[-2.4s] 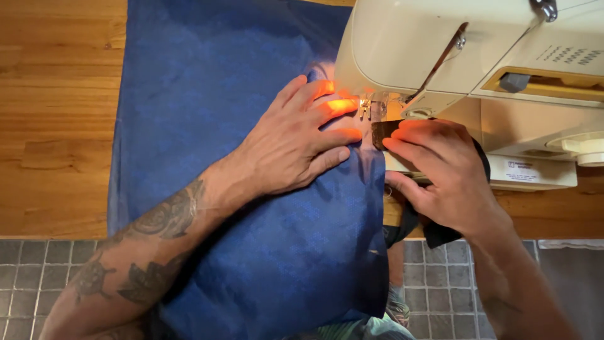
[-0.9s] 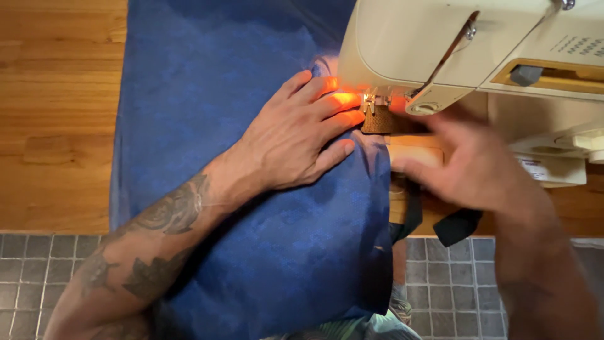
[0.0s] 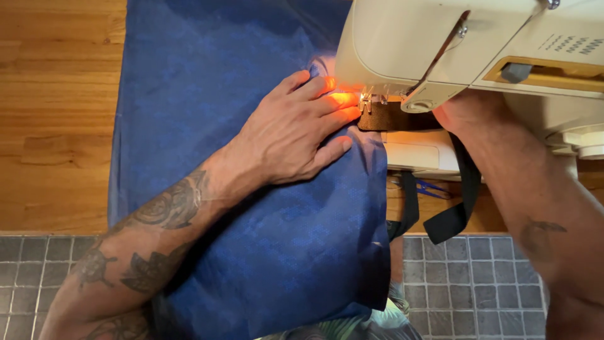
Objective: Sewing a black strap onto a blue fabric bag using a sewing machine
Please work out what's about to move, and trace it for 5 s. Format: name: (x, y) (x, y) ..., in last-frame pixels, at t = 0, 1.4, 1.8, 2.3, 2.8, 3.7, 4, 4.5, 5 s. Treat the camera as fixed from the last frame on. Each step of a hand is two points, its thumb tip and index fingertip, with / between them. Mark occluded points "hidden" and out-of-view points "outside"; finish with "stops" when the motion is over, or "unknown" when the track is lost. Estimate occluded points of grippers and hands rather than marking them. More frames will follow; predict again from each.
black webbing strap: (466, 162) (474, 159) (471, 159) (465, 157) (465, 151) (466, 141) (465, 140) (466, 141) (475, 153)
left hand: (351, 144)/(354, 116) (356, 150)/(366, 130) (354, 162)/(364, 127) (353, 159)/(360, 127) (352, 150)/(359, 122) (356, 135)/(371, 102) (357, 130)/(371, 100) (355, 128)/(369, 98) (355, 128)/(369, 105)
right hand: (410, 69)/(424, 54) (390, 164)/(370, 129) (381, 166)/(369, 138) (380, 167)/(363, 141) (382, 163)/(363, 135) (375, 177)/(365, 125) (372, 178)/(361, 117) (380, 174)/(364, 124) outside

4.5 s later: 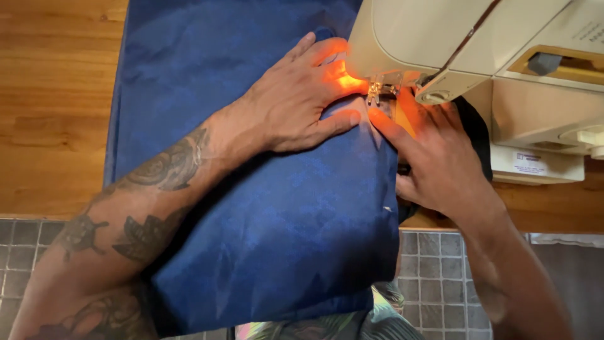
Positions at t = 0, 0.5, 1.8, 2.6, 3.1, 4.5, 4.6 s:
blue fabric bag: (253, 150) (258, 150) (260, 153) (258, 162) (256, 166) (258, 150) (258, 150)
black webbing strap: (478, 132) (488, 145) (478, 139) (475, 146) (464, 127) (480, 137) (481, 137)
left hand: (365, 114)/(379, 84) (365, 115)/(379, 91) (364, 121)/(373, 102) (361, 137)/(370, 114) (361, 140)/(372, 115) (366, 122)/(370, 103) (366, 120)/(372, 101)
right hand: (385, 165)/(372, 112) outside (602, 152)/(585, 145) (588, 166)/(588, 153) (485, 180)/(476, 161) (385, 156)/(378, 112) (382, 157)/(377, 107)

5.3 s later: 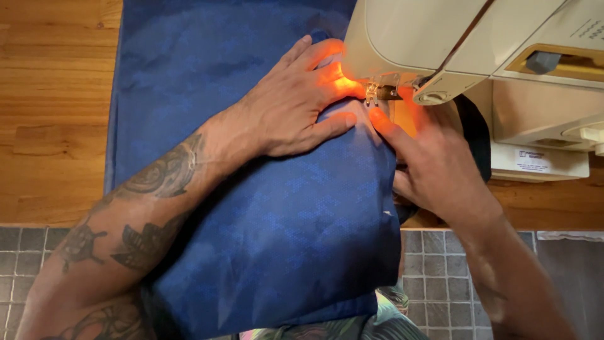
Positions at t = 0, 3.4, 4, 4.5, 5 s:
blue fabric bag: (252, 153) (249, 166) stops
black webbing strap: (478, 134) (470, 147) stops
left hand: (359, 117)/(372, 93) (353, 139)/(360, 118) stops
right hand: (387, 163)/(370, 109) (585, 186)/(597, 141) (501, 172)/(502, 157) (395, 165)/(381, 118) (391, 162)/(384, 114)

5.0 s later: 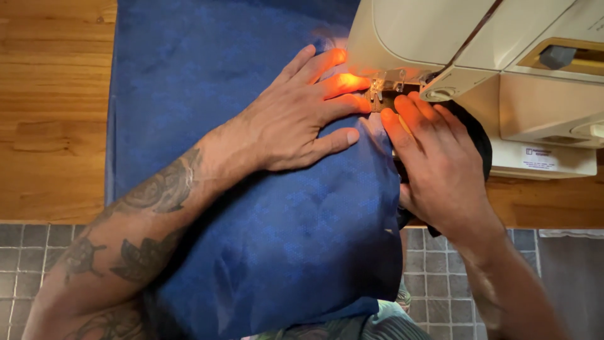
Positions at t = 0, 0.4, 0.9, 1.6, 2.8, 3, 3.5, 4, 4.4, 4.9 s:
blue fabric bag: (251, 164) (252, 157) (252, 151) (252, 149) (261, 149) (261, 151) (259, 152) (256, 158) (254, 172) (257, 176)
black webbing strap: (480, 144) (484, 138) (485, 134) (488, 130) (486, 130) (486, 129) (491, 133) (493, 137) (495, 149) (498, 155)
left hand: (358, 137)/(366, 113) (360, 129)/(368, 106) (361, 122)/(373, 97) (362, 114)/(372, 88) outside (347, 46)/(358, 45) (340, 103)/(375, 94) (341, 121)/(372, 111) (342, 134)/(372, 116) (341, 143)/(376, 126)
right hand: (396, 161)/(389, 112) (410, 171)/(391, 106) (411, 164)/(390, 101) (407, 156)/(390, 94) (380, 164)/(388, 93) (386, 158)/(403, 124) (388, 152)/(394, 101) (388, 150)/(388, 97) (389, 154)/(389, 109) (376, 159)/(386, 111)

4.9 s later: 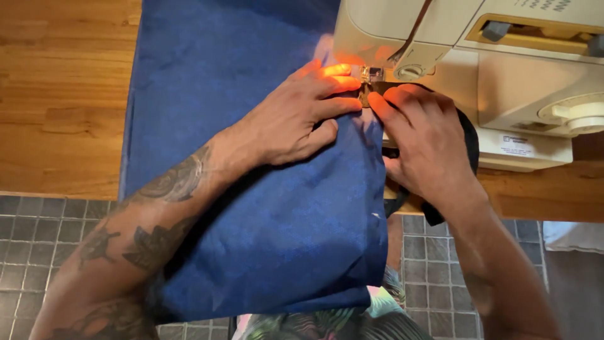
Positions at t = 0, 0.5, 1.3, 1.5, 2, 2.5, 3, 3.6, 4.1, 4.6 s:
blue fabric bag: (255, 153) (255, 147) (252, 150) (251, 150) (252, 149) (254, 148) (258, 150) (253, 145) (252, 142) (255, 136)
black webbing strap: (470, 132) (471, 130) (460, 142) (460, 141) (458, 142) (467, 133) (466, 132) (460, 127) (457, 122) (460, 118)
left hand: (330, 121)/(360, 107) (333, 122)/(360, 97) (334, 118)/(368, 96) (335, 118)/(367, 96) (335, 116)/(365, 97) (334, 119)/(366, 94) (332, 121)/(365, 94) (343, 119)/(357, 96) (339, 112)/(359, 88) (339, 108)/(358, 75)
right hand: (365, 143)/(372, 97) (371, 149)/(373, 91) (401, 60)/(414, 56) (405, 62)/(419, 66) (408, 59)/(425, 80) (393, 123)/(378, 108) (373, 140)/(370, 112) (385, 133)/(366, 110) (374, 134)/(369, 108) (369, 135)/(368, 99)

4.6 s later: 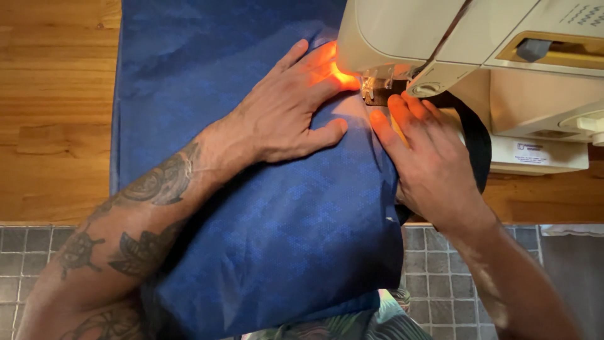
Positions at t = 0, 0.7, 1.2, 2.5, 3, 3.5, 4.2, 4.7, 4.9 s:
left hand: (344, 125)/(363, 86) (342, 117)/(366, 76) (341, 109)/(369, 59) (337, 108)/(372, 99) (343, 127)/(380, 109) (353, 145)/(372, 118) (351, 156)/(372, 126) (351, 161)/(371, 133) (349, 159)/(371, 132)
right hand: (376, 151)/(375, 112) (391, 164)/(375, 102) (392, 163)/(374, 94) outside unknown

